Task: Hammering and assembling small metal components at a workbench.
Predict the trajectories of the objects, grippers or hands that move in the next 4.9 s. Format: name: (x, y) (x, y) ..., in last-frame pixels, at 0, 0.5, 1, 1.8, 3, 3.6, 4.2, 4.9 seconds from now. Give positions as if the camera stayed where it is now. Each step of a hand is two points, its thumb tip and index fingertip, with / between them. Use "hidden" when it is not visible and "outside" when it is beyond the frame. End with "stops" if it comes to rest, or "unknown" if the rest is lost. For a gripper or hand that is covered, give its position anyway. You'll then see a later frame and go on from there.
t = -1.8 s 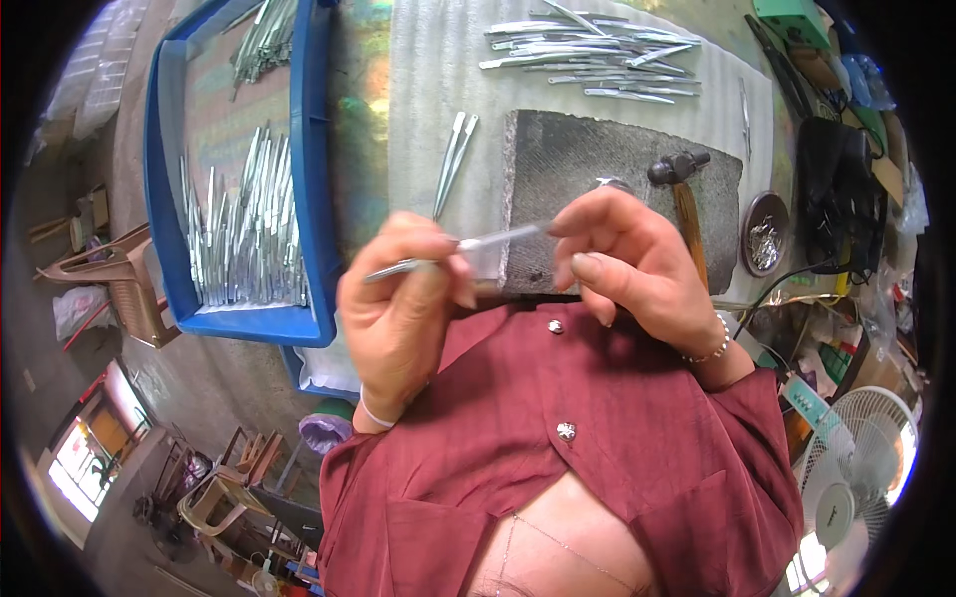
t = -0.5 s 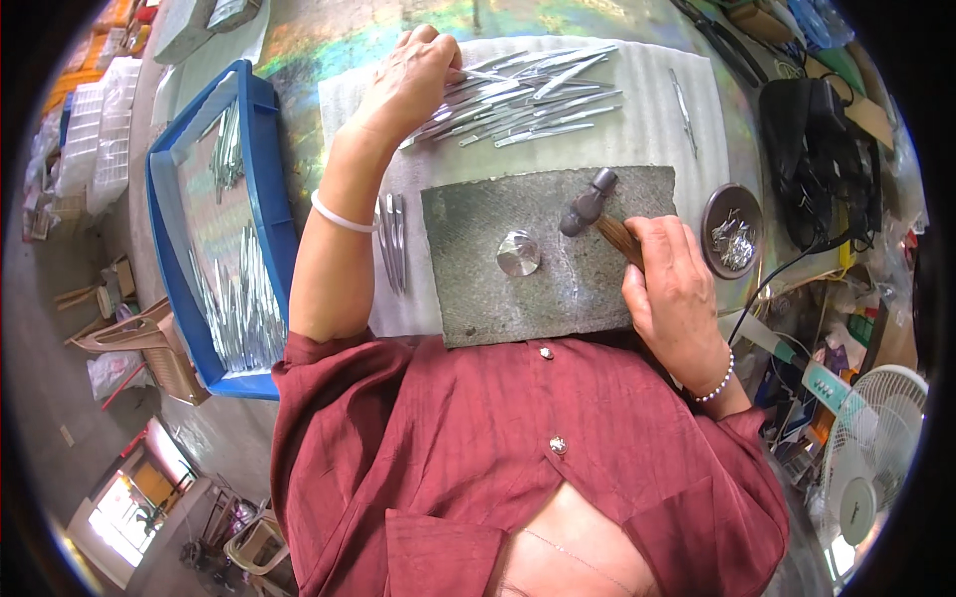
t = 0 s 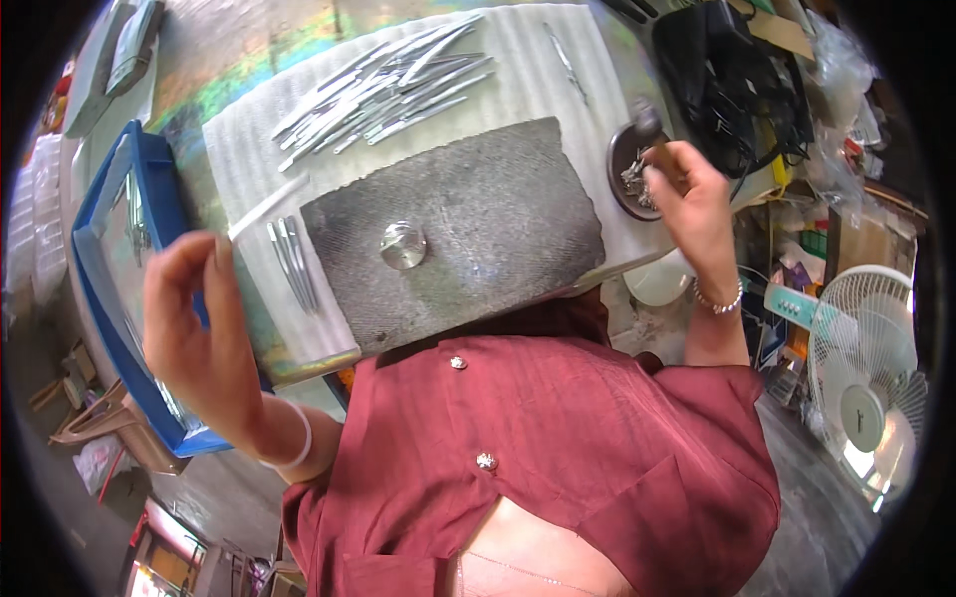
ball-peen hammer with wooden handle: (657, 149) (660, 156) (685, 140) (651, 159) (495, 239) (438, 230) (479, 198) (480, 206)
tapered silver compass leg: (257, 213) (322, 308) (329, 274) (345, 261) (376, 278) (308, 299) (342, 265) (346, 269)
small steel needle point: hidden hidden hidden (603, 190) (428, 277) (365, 291) (405, 255) hidden
left hand: (218, 252)/(211, 244) (345, 294)/(335, 284) (361, 263)/(358, 254) (382, 290)/(390, 262) (378, 277)/(400, 269) (310, 296)/(327, 283) (393, 260)/(392, 253) (394, 258)/(394, 254)
right hand: (651, 173)/(651, 158) (662, 178)/(671, 173) (668, 154)/(666, 157) (621, 188)/(608, 180) (435, 280)/(440, 256) (441, 267)/(421, 214) (488, 233)/(465, 201) (477, 244)/(465, 207)

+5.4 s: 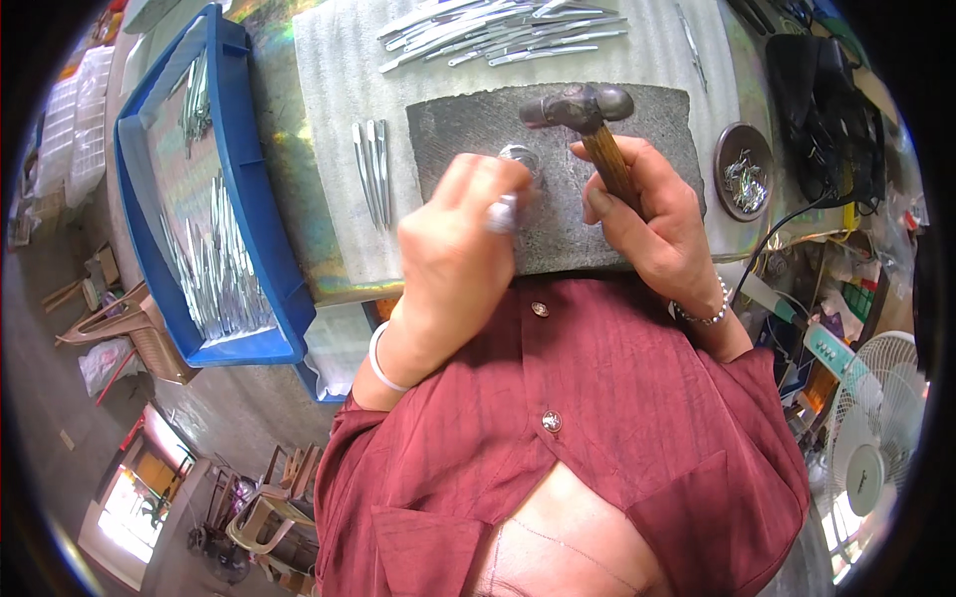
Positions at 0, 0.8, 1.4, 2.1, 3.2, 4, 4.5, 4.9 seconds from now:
ball-peen hammer with wooden handle: (605, 155) (704, 251) (716, 294) (707, 277) (626, 162) stops
tapered silver compass leg: (503, 212) (557, 191) (555, 194) (554, 193) (410, 140) (491, 190) (545, 209) (540, 230)
silver compass leg with thumbscrew: (692, 45) (692, 45) (692, 45) (692, 45) (692, 45) (732, 79) (583, 252) (554, 243)
left hand: (505, 194)/(520, 181) (525, 193)/(527, 192) (514, 194)/(540, 178) (526, 196)/(528, 193) (439, 147)/(477, 152) (507, 204)/(514, 178) (527, 243)/(536, 201) (534, 251)/(533, 232)
right hand: (594, 195)/(588, 150) (697, 284)/(699, 199) (695, 324)/(698, 255) (746, 352)/(743, 311) (678, 164)/(679, 115) (724, 56)/(720, 47) (598, 216)/(572, 197) (556, 233)/(556, 208)

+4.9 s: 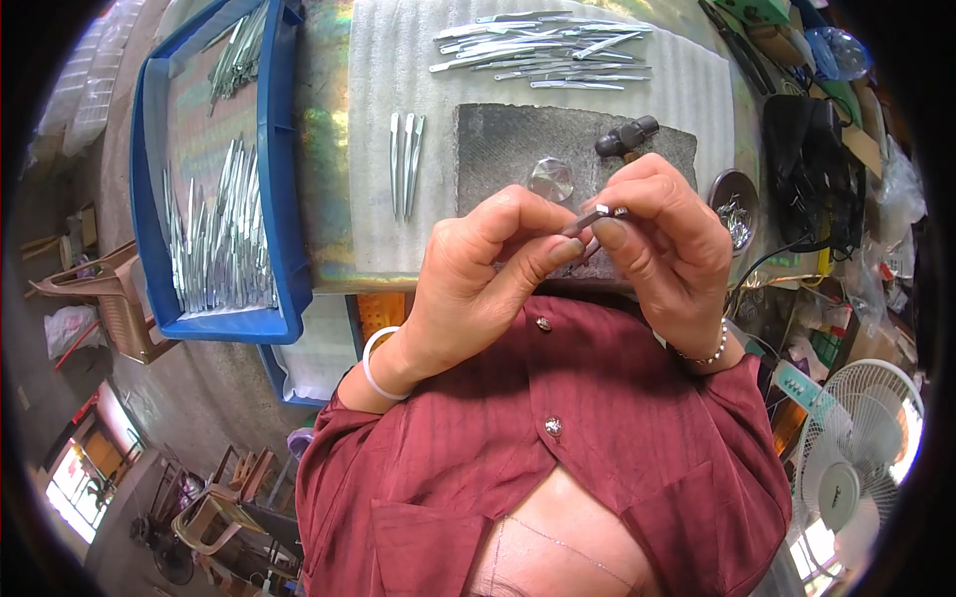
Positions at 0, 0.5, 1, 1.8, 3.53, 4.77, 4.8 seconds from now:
tapered silver compass leg: (577, 227) (580, 233) (584, 237) (560, 249) (610, 239) (467, 175) (470, 172)
silver compass leg with thumbscrew: (602, 231) (608, 218) (606, 216) (567, 252) (617, 245) (710, 120) (710, 120)
small steel needle point: hidden hidden hidden (556, 328) (600, 321) (547, 225) (547, 218)
left hand: (569, 245)/(570, 228) (578, 247)/(578, 236) (583, 250)/(580, 240) (577, 205)/(564, 215) (627, 201)/(612, 208) (422, 159)/(432, 143) (428, 157)/(439, 142)
right hand: (599, 226)/(600, 206) (591, 235)/(602, 213) (594, 231)/(606, 218) (572, 155)/(579, 176) (622, 151)/(625, 178) (682, 104)/(678, 65) (666, 127)/(661, 79)

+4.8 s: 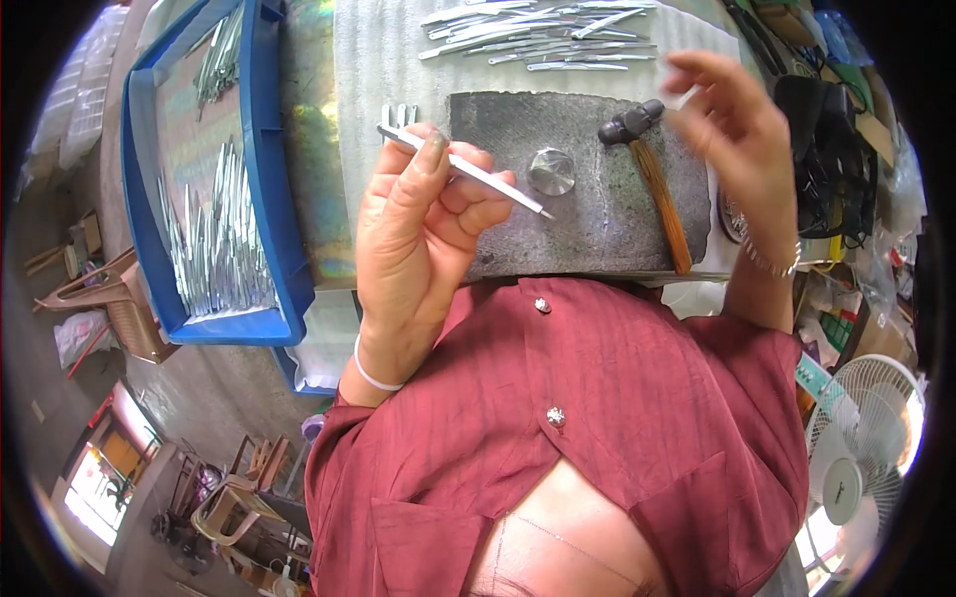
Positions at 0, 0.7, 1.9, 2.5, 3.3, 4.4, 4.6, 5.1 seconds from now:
tapered silver compass leg: (463, 167) (538, 253) (556, 245) (562, 245) (530, 265) (372, 135) (375, 139) (382, 148)
small steel needle point: (548, 215) (554, 204) (563, 166) (569, 171) (543, 183) hidden hidden hidden
left hand: (416, 153)/(428, 135) (538, 279)/(532, 268) (556, 250)/(562, 250) (562, 250)/(568, 251) (543, 262)/(525, 260) (394, 120)/(375, 104) (440, 29)/(429, 13) outside
right hand: (678, 111)/(672, 60) (540, 240)/(533, 232) (554, 200)/(554, 199) (564, 202)/(559, 204) (534, 206)/(521, 210) (576, 267)/(559, 233) (613, 232)/(605, 199) (667, 192)/(675, 153)

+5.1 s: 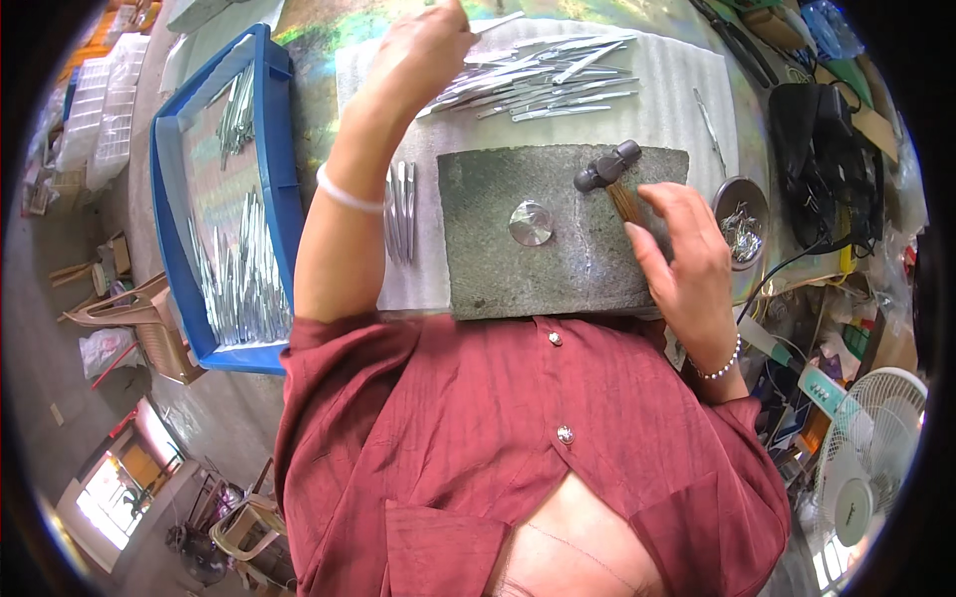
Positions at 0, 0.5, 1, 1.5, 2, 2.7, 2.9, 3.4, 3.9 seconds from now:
ball-peen hammer with wooden handle: (624, 203) (726, 195) (753, 207) (777, 206) (648, 214) (628, 224) (630, 226) (617, 247) (560, 216)
tapered silver compass leg: (485, 25) (436, 228) (473, 243) (457, 202) (516, 210) (509, 225) (510, 226) (501, 235) (421, 220)
small steel needle point: hidden hidden hidden hidden (617, 253) (562, 249) (562, 246) (570, 250) (497, 245)
left hand: (467, 37)/(453, 35) (431, 239)/(420, 230) (486, 247)/(495, 228) (478, 243)/(482, 231) (558, 253)/(574, 242) (512, 227)/(541, 224) (513, 225)/(541, 222) (499, 229)/(524, 221) (460, 234)/(471, 219)
right hand: (644, 231)/(648, 192) (725, 210)/(728, 190) (743, 219)/(754, 216) (760, 207)/(758, 213) (635, 222)/(621, 227) (576, 245)/(571, 242) (574, 243)/(577, 228) (560, 261)/(581, 214) (545, 241)/(545, 189)

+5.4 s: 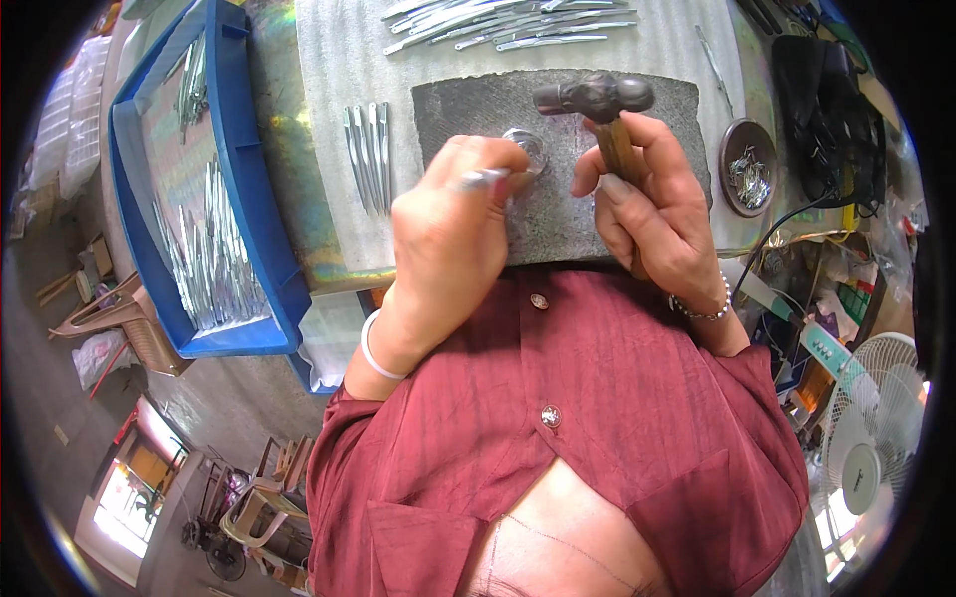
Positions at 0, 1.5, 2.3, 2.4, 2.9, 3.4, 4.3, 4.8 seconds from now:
ball-peen hammer with wooden handle: (615, 146) hidden (685, 166) (646, 141) (615, 138) stops
tapered silver compass leg: (485, 178) (564, 180) (403, 134) (372, 129) (418, 145) (523, 178) (554, 215) (561, 221)
silver compass leg with thumbscrew: (715, 70) (715, 70) (715, 70) (715, 70) (712, 59) (714, 168) (571, 195) (586, 191)
small steel needle point: hidden (607, 191) (500, 175) (482, 173) hidden hidden hidden hidden
left hand: (498, 171)/(513, 158) (521, 180)/(533, 174) (480, 163)/(491, 165) (417, 137)/(454, 145) (469, 170)/(472, 130) (534, 221)/(546, 175) (553, 239)/(548, 230) (559, 243)/(556, 230)
right hand: (610, 186)/(599, 127) (696, 301)/(690, 236) (706, 203)/(702, 137) (672, 176)/(665, 118) (719, 65)/(723, 42) (725, 137)/(701, 127) (557, 210)/(566, 196) (566, 212)/(583, 202)

